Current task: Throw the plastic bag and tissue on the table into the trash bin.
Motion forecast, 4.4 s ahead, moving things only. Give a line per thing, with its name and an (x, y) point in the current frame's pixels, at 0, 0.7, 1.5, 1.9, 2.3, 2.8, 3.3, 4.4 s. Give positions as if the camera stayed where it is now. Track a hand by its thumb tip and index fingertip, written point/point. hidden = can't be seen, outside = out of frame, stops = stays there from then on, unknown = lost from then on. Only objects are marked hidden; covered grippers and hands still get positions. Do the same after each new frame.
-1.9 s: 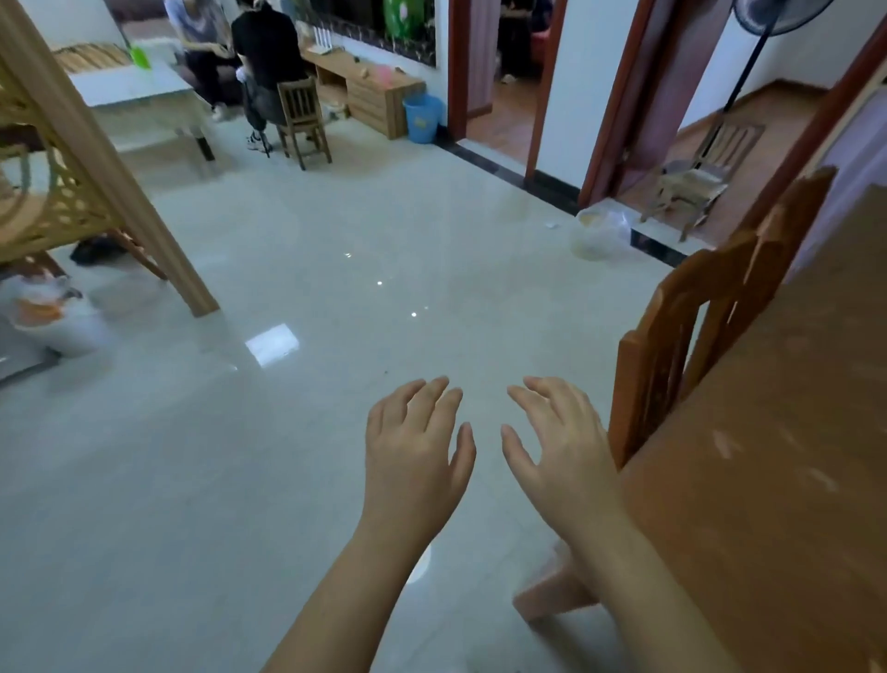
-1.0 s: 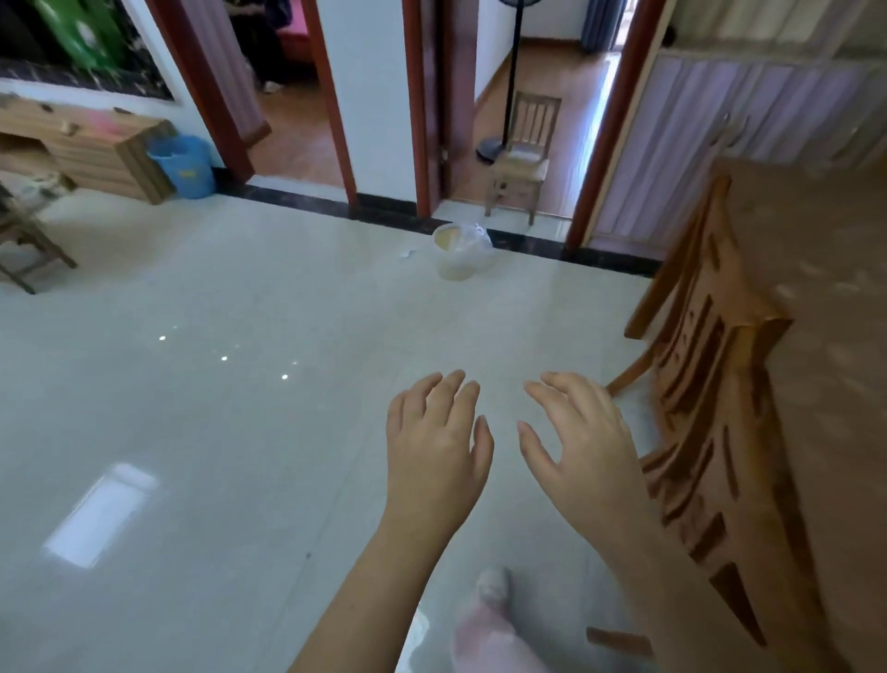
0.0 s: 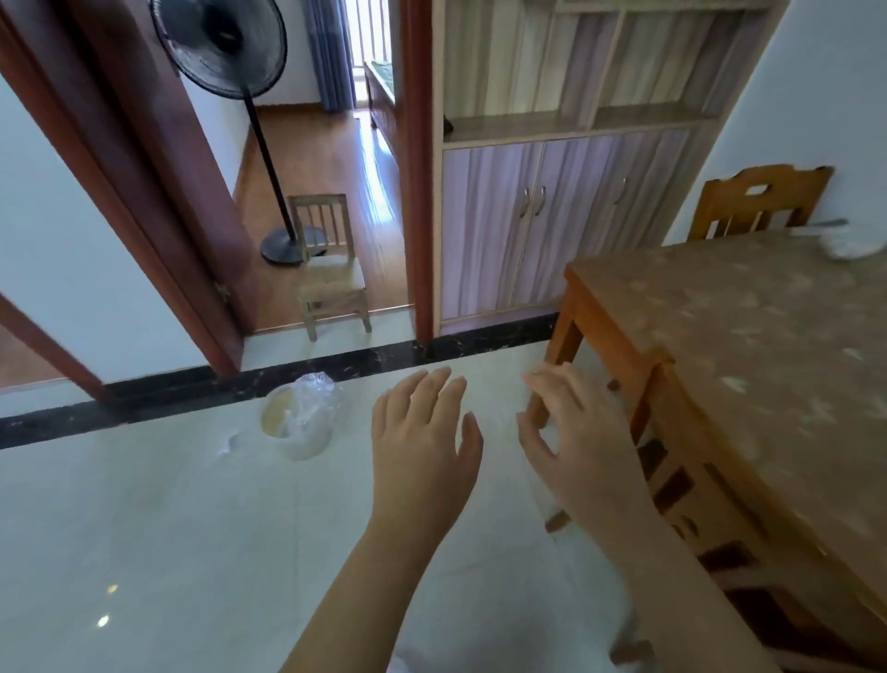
left hand: (466, 420)/(459, 385) (461, 202)/(462, 190) (542, 115)/(546, 114) (594, 112)/(600, 104) (687, 100)/(694, 100) (774, 117)/(786, 114) (826, 154)/(843, 150) (867, 237)/(886, 237)
right hand: (518, 416)/(531, 381) (498, 209)/(508, 194) (559, 131)/(571, 119) (609, 116)/(624, 105) (699, 111)/(717, 104) (785, 127)/(807, 121) (839, 160)/(866, 154) outside

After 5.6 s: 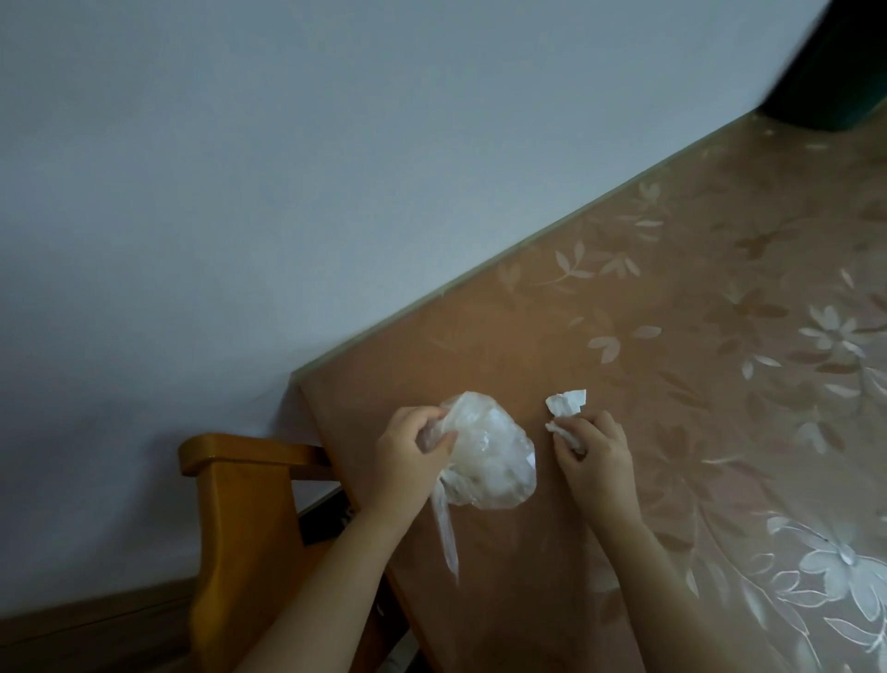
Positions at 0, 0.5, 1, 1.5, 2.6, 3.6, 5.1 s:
crumpled translucent plastic bag: (481, 451) (483, 481) (484, 515) (459, 653) hidden hidden hidden
crumpled white tissue: (565, 415) (588, 441) (613, 470) (658, 637) hidden hidden hidden
left hand: (453, 431)/(448, 412) (446, 458)/(444, 436) (447, 484)/(441, 456) (417, 596)/(395, 595) unknown
right hand: (556, 437)/(551, 424) (574, 462)/(578, 450) (599, 498)/(604, 478) outside unknown

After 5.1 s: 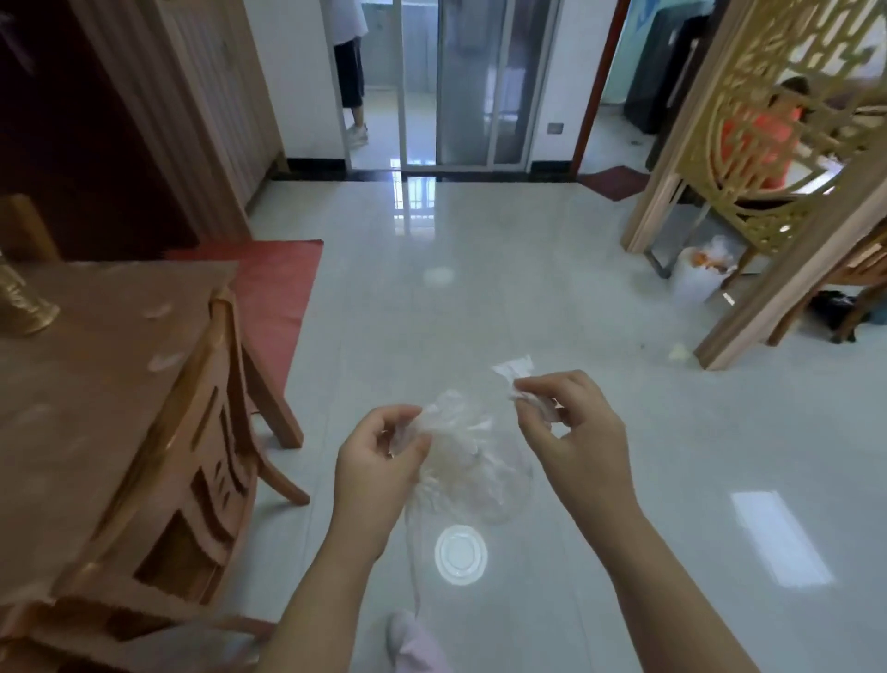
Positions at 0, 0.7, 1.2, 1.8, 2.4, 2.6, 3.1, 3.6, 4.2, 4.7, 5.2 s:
crumpled translucent plastic bag: (468, 457) (408, 202) (370, 149) (256, 103) (156, 78) (115, 76) outside outside outside outside outside
crumpled white tissue: (524, 383) (428, 156) (375, 107) (259, 70) (153, 53) (106, 52) outside outside outside outside outside
left hand: (429, 432)/(424, 413) (386, 196)/(382, 177) (351, 145)/(346, 131) (235, 103)/(230, 92) (134, 75)/(125, 69) (93, 75)/(85, 68) outside outside outside outside outside
right hand: (519, 405)/(511, 389) (427, 169)/(422, 158) (377, 119)/(371, 110) (264, 80)/(255, 69) (160, 63)/(152, 52) (115, 63)/(105, 52) outside outside outside outside outside

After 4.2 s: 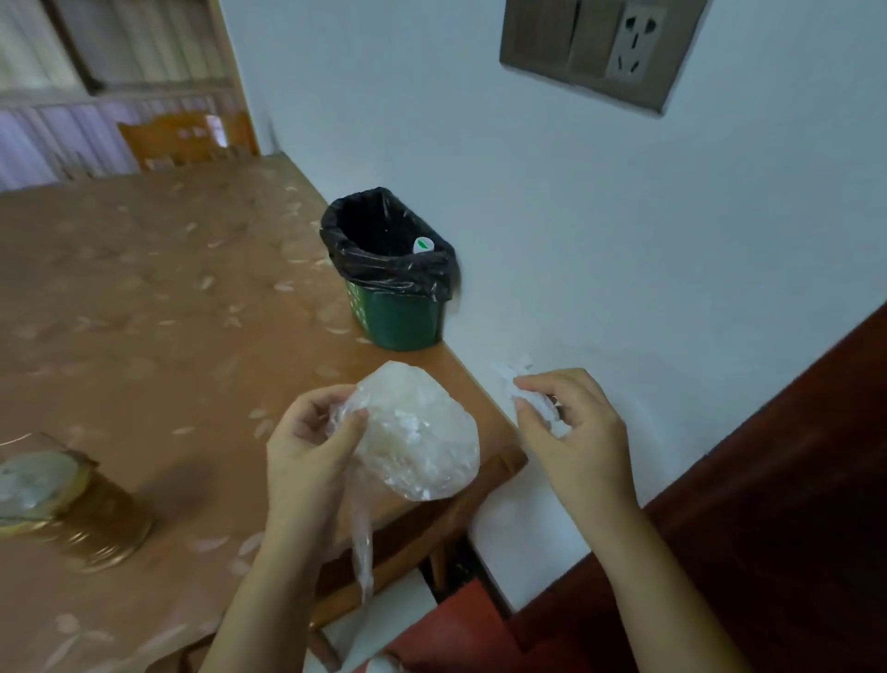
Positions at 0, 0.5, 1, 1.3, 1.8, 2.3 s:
crumpled translucent plastic bag: (412, 432) (366, 329) (334, 300) (333, 294) (340, 231) (387, 189)
crumpled white tissue: (531, 394) (438, 280) (393, 213) (390, 236) hidden hidden
left hand: (364, 407)/(363, 393) (331, 319)/(326, 303) (297, 296)/(292, 278) (293, 289)/(290, 275) (302, 223)/(300, 211) (360, 170)/(354, 157)
right hand: (519, 404)/(512, 386) (436, 291)/(429, 278) (393, 219)/(384, 212) (388, 225)/(386, 210) (425, 267)/(423, 251) (421, 268)/(423, 252)

